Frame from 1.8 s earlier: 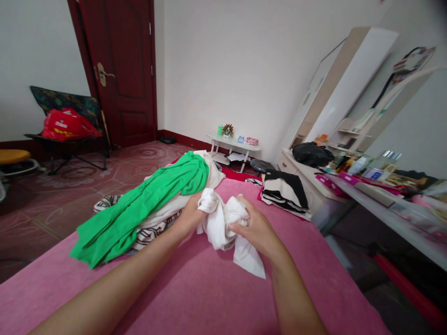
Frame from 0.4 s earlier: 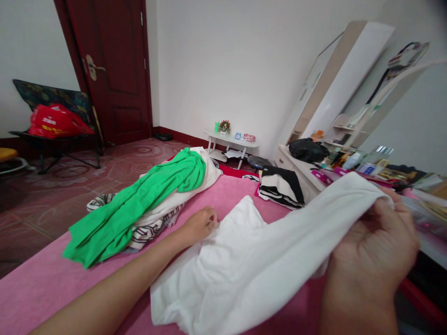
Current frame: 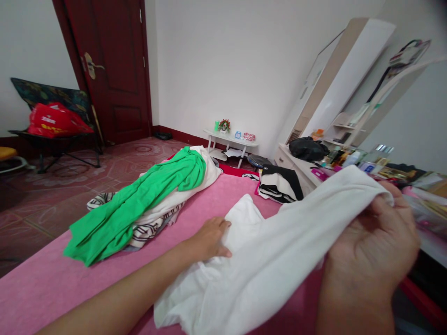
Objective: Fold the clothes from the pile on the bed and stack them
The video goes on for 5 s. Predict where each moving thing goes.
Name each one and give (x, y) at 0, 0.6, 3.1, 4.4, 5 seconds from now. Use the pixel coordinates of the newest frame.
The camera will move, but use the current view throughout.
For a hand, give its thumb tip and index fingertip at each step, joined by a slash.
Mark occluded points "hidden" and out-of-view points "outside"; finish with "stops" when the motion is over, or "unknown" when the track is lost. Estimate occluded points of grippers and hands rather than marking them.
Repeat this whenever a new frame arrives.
white T-shirt: (258, 263) (204, 207) (197, 300) (248, 286) (241, 266)
left hand: (231, 255)/(232, 227) (133, 155)/(136, 156) (157, 194)/(162, 188) (160, 308)/(144, 317) (228, 235)/(231, 218)
right hand: (364, 197)/(382, 186) (287, 190)/(292, 178) (365, 308)/(342, 263) unknown

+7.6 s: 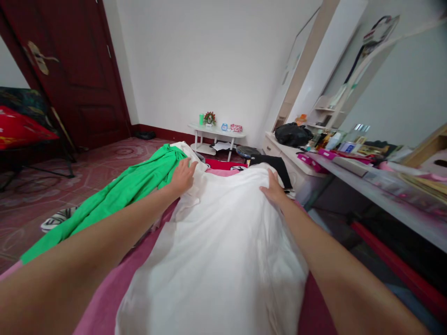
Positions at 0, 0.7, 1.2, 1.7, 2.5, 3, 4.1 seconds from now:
white T-shirt: (223, 242) (222, 256) (235, 275) (232, 276) (240, 239) (235, 238) (226, 247)
left hand: (192, 176)/(198, 164) (136, 298)/(157, 299) (113, 327)/(128, 332) outside (237, 223)/(233, 208) unknown
right hand: (261, 189)/(266, 172) (281, 282)/(280, 275) unknown

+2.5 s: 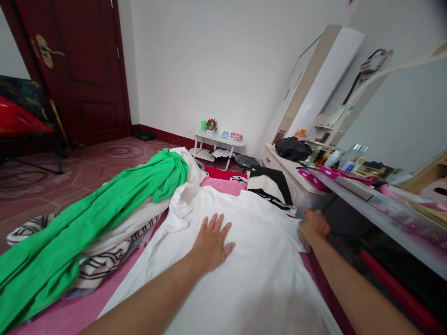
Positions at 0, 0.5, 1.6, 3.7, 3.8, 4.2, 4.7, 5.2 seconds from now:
white T-shirt: (237, 261) (231, 258) (222, 271) (245, 288) (244, 268) (246, 259) (247, 266) (247, 264)
right hand: (306, 219)/(304, 212) (238, 204)/(239, 197) (233, 219)/(239, 210) (236, 205)/(238, 201) (241, 207)/(241, 203) (243, 212)/(247, 203) (239, 215)/(239, 207) (239, 216)/(241, 213)

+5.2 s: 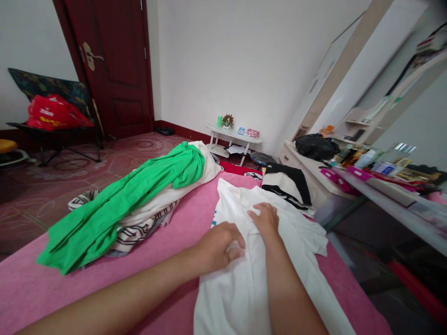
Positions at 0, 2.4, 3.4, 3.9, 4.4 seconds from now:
white T-shirt: (258, 256) (234, 229) (253, 259) (249, 264) (248, 282)
left hand: (241, 259)/(243, 254) (213, 212)/(208, 194) (195, 292)/(204, 266) (151, 301)/(183, 278) outside

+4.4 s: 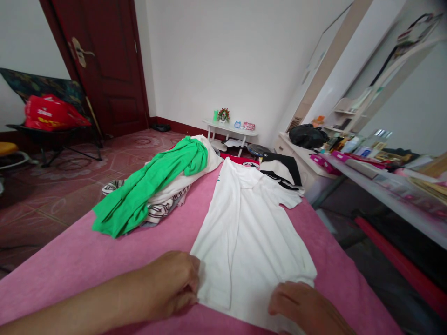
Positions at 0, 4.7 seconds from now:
white T-shirt: (251, 233) (248, 217)
left hand: (188, 300)/(186, 310) (241, 199)/(241, 191)
right hand: (289, 326)/(272, 321) (279, 153)/(271, 158)

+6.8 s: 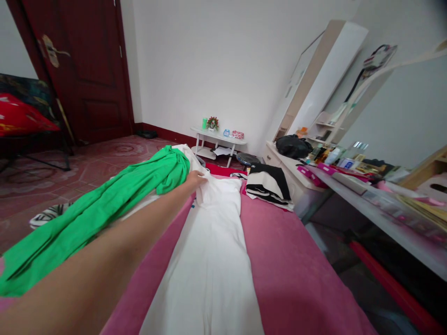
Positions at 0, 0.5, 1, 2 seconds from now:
white T-shirt: (213, 251) (215, 233) (214, 231) (215, 240)
left hand: (207, 179)/(204, 176) (205, 191)/(208, 188) (206, 190)/(208, 188) (209, 198)/(209, 198)

